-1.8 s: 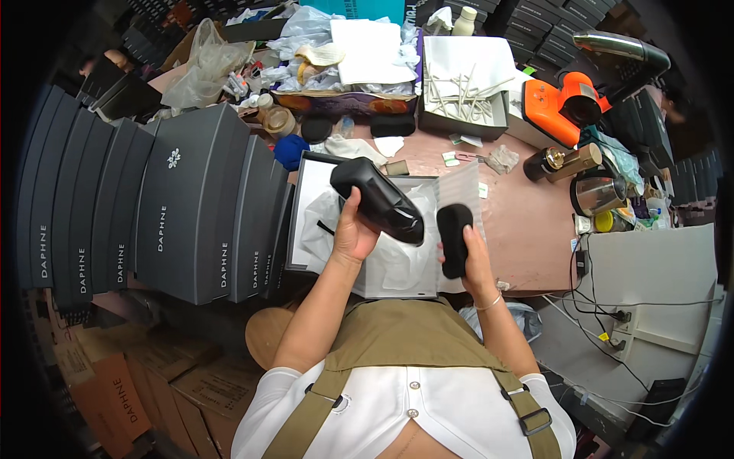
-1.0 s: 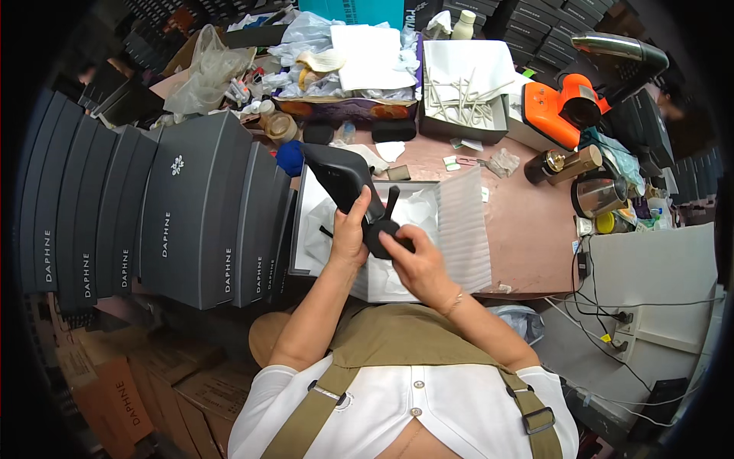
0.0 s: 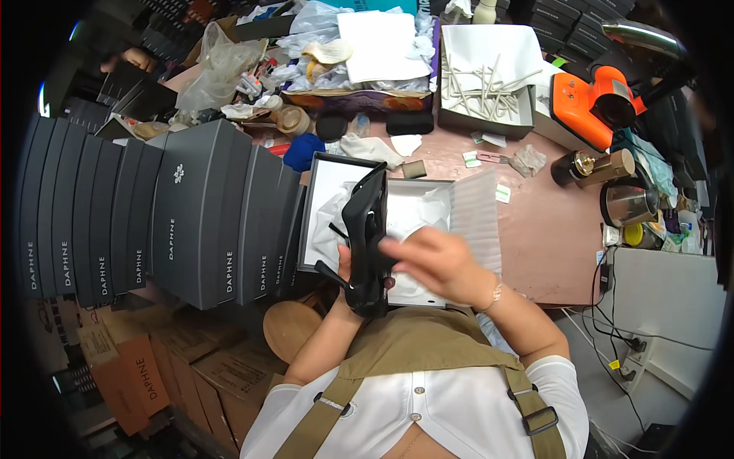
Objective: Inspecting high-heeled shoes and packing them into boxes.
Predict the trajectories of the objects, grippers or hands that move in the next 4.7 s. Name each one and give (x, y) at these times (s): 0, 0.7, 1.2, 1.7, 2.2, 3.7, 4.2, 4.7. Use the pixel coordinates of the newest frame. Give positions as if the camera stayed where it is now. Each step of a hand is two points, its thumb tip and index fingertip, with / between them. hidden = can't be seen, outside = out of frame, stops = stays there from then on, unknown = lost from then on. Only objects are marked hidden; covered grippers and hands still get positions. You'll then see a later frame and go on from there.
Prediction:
black high-heeled shoe: (367, 239) (407, 224) (316, 219) (306, 241) (353, 225) (327, 241) (316, 289) (343, 271)
black high-heeled shoe: (353, 195) (353, 195) (353, 195) (335, 216) (406, 234) (388, 235) (356, 202) (356, 202)
black polishing sponge: (388, 255) (440, 160) (440, 160) (440, 160) (440, 160) (440, 160) (440, 160) (447, 173)
left hand: (335, 247)/(381, 234) (388, 256)/(375, 222) (311, 248)/(308, 225) (293, 262)/(291, 243) (345, 235)/(341, 228) (310, 268)/(309, 237) (344, 265)/(375, 261) (335, 256)/(357, 248)
right hand: (401, 272)/(389, 246) (412, 239)/(424, 200) (401, 227)/(416, 195) (344, 213)/(344, 178) (420, 238)/(431, 215) (379, 280)/(400, 243) (352, 270)/(334, 250) (459, 169)/(451, 160)

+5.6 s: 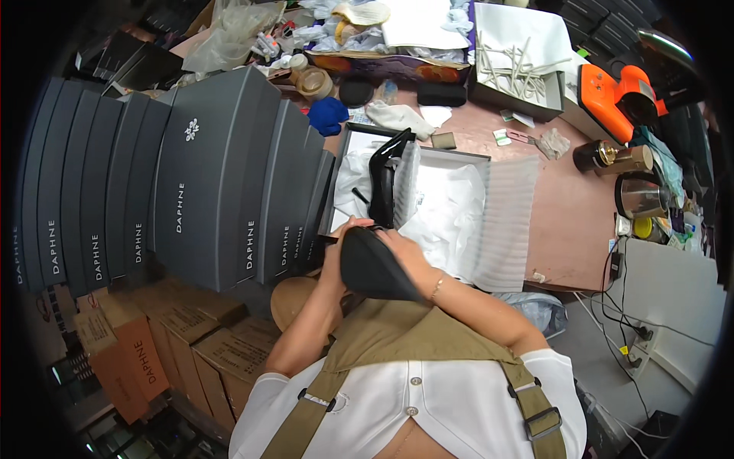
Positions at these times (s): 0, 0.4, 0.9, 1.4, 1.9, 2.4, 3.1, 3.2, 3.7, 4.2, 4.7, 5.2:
black high-heeled shoe: (374, 264) (352, 241) (499, 199) (534, 226) (460, 329) (437, 320) (446, 299) (458, 294) (496, 235) (550, 214) hidden hidden
black high-heeled shoe: (383, 179) (383, 179) (383, 179) (383, 179) (383, 179) (383, 179) (383, 179) (383, 179) (383, 179) (387, 174) (422, 191) (496, 231)
black polishing sponge: (465, 143) (463, 141) (459, 123) stops
white shoe dust bag: (447, 212) (447, 212) (447, 212) (452, 210) (411, 205) (403, 269) (403, 268) (438, 263) (515, 249) (548, 218) stops
white shoe dust bag: (353, 184) (353, 184) (353, 184) (353, 184) (353, 184) (353, 184) (353, 184) (353, 184) (353, 184) (353, 184) (353, 184) (366, 172)
left hand: (350, 221)/(368, 227) (350, 220)/(376, 223) (444, 256)/(444, 246) (423, 177)/(415, 187) (418, 199)/(406, 203) (378, 246)/(374, 236) (406, 281)/(412, 268) (405, 273)/(416, 264) (491, 309)/(515, 302) (390, 201)/(362, 178) (403, 236)/(403, 214) (385, 188)/(375, 177)
right hand: (381, 263)/(368, 247) (467, 152)/(477, 121) (492, 256)/(494, 220) (561, 260)/(528, 227) (497, 380)/(467, 347) (461, 349)/(451, 334) (477, 310)/(450, 302) (465, 317)/(454, 294) (489, 271)/(482, 246) (521, 233)/(528, 221) (405, 260)/(429, 204) (487, 280)/(483, 255)

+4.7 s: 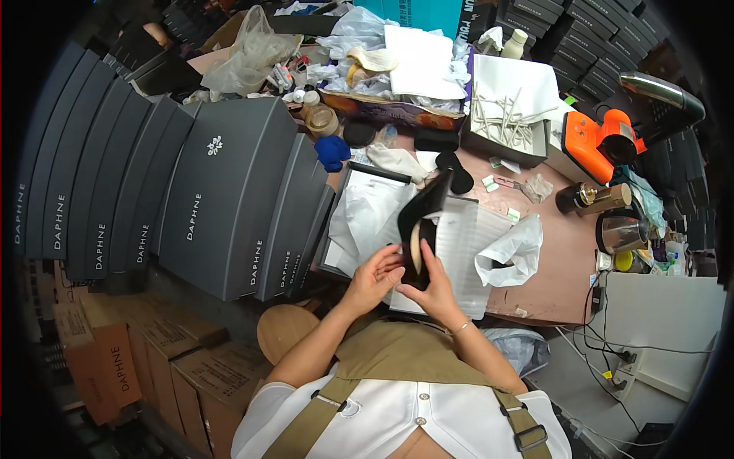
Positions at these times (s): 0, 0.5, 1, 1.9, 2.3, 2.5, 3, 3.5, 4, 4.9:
black high-heeled shoe: (420, 227) (485, 266) (467, 256) (462, 293) (475, 285) (483, 285) (491, 244) (502, 252) (473, 202) hidden
white shoe dust bag: (362, 218) (364, 209) (359, 210) (445, 217) (477, 198) (479, 207) (484, 233) (495, 259) (461, 195) (411, 251)
left hand: (399, 267)/(399, 248) (381, 225)/(373, 214) (361, 213)/(360, 211) (394, 225)/(398, 216) (467, 229)/(472, 222) (465, 248)/(471, 237) (462, 297)/(474, 290) (457, 344)/(475, 306) (467, 263)/(442, 214) (391, 254)/(391, 231)
right hand: (399, 291)/(424, 241) (474, 311)/(471, 290) (467, 313)/(457, 284) (483, 299)/(462, 281) (508, 310)/(474, 291) (509, 308)/(483, 285) (509, 274)/(501, 249) (482, 278)/(498, 260) (530, 314)/(499, 265) (409, 291)/(420, 263)

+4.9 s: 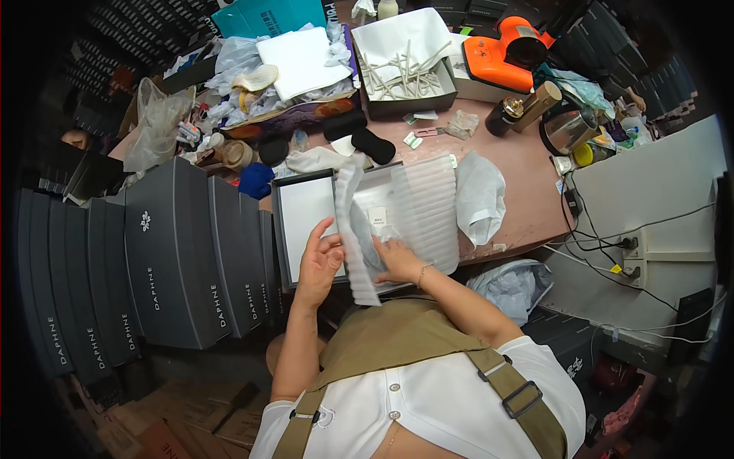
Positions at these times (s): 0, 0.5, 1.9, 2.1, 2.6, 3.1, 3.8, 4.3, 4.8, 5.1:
white shoe dust bag: (481, 197) (472, 192) (374, 260) (384, 208) (385, 223) (385, 223) hidden hidden hidden hidden
gray shoebox base with foam liner: (382, 227) (382, 227) (382, 227) (382, 227) (382, 227) (382, 227) (409, 226) (538, 203) (529, 201) (529, 201)
gray DAPHNE shoebox lid: (307, 229) (307, 229) (307, 229) (307, 229) (310, 230) (416, 201) (406, 222) (552, 195) stops
gray shoebox base with foam liner: hidden hidden hidden hidden hidden hidden hidden (178, 265) (213, 265) (364, 243)
gray DAPHNE shoebox lid: (154, 255) (154, 255) (154, 255) (154, 255) (154, 255) (154, 255) (154, 255) (154, 255) (211, 244) (365, 236)
left hand: (331, 247)/(325, 226) (395, 244)/(386, 218) (336, 259)/(332, 220) (390, 216)/(366, 197) (348, 267)/(338, 256) (377, 265)/(385, 256) (374, 243)/(376, 240) (258, 276)/(229, 253) (208, 301)/(202, 308) (345, 269)/(338, 267)
right hand: (378, 274)/(378, 243) (475, 221)/(486, 196) (442, 271)/(419, 243) (398, 252)/(405, 218) (430, 250)/(433, 226) (457, 208)/(440, 204) (436, 227)/(439, 210) (503, 184)/(505, 165) (269, 222)/(266, 200) (399, 245)/(402, 241)

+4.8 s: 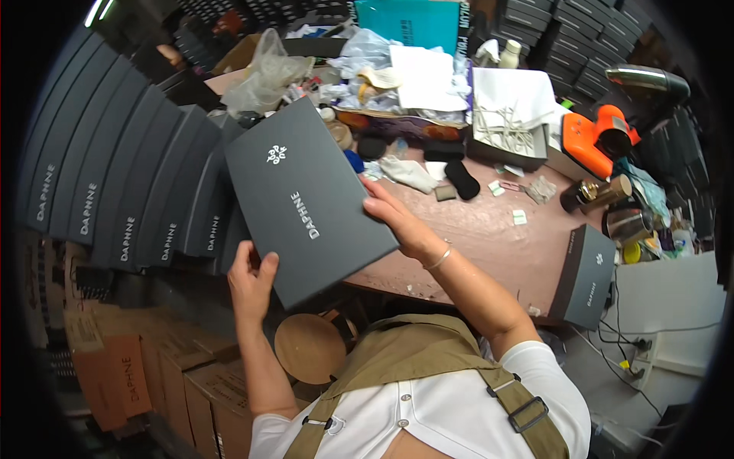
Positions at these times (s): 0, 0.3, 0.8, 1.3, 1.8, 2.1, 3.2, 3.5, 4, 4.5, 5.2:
gray shoebox base with foam liner: (315, 218) (431, 260) (447, 251) (454, 252) stops
gray DAPHNE shoebox lid: (305, 201) (431, 255) (447, 246) (403, 239) (373, 246) stops
crumpled white tissue: hidden hidden hidden hidden hidden hidden (429, 269) (436, 283) hidden hidden (432, 289)
left hand: (274, 251)/(261, 254) (400, 278)/(392, 275) (410, 253)/(413, 258) (380, 238)/(371, 218) (402, 328)/(396, 330) (399, 327)/(402, 328) (408, 271)/(404, 267) (420, 295)/(426, 243) (246, 452)/outside (265, 437)/outside (281, 270)/(410, 286)
right hand: (370, 206)/(363, 187) (455, 275)/(456, 273) (478, 265)/(473, 273) (418, 286)/(417, 276) (473, 276)/(478, 271) (469, 282)/(473, 278) (438, 292)/(444, 244) (449, 302)/(438, 293) outside (539, 420)/(494, 390) (484, 362)/(463, 330)

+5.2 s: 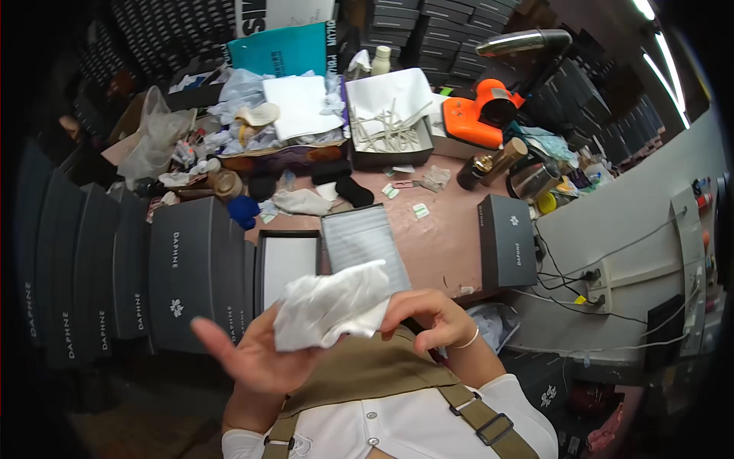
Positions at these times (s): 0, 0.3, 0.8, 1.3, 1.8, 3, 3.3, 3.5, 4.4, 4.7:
crumpled white tissue: (333, 305) (363, 346) hidden hidden hidden hidden (326, 362) (345, 362) (360, 330) (367, 313)
gold thermos flask: (506, 160) (506, 160) (506, 160) (506, 160) (506, 160) (506, 160) (506, 160) (506, 160) (526, 158) (475, 247)
left hand: (195, 330)/(306, 309) (207, 349)/(338, 325) outside outside outside outside (328, 367)/(330, 361) (348, 366)/(350, 361) (345, 360)/(341, 359) (380, 330)/(371, 300)
right hand: (416, 353)/(384, 332) (393, 341)/(374, 318) (370, 371)/(353, 347) (355, 371)/(335, 350) (355, 371)/(340, 346) (350, 366)/(341, 343) (455, 241)/(452, 234) (497, 192)/(499, 189) (517, 161)/(533, 151) (480, 268)/(482, 225)

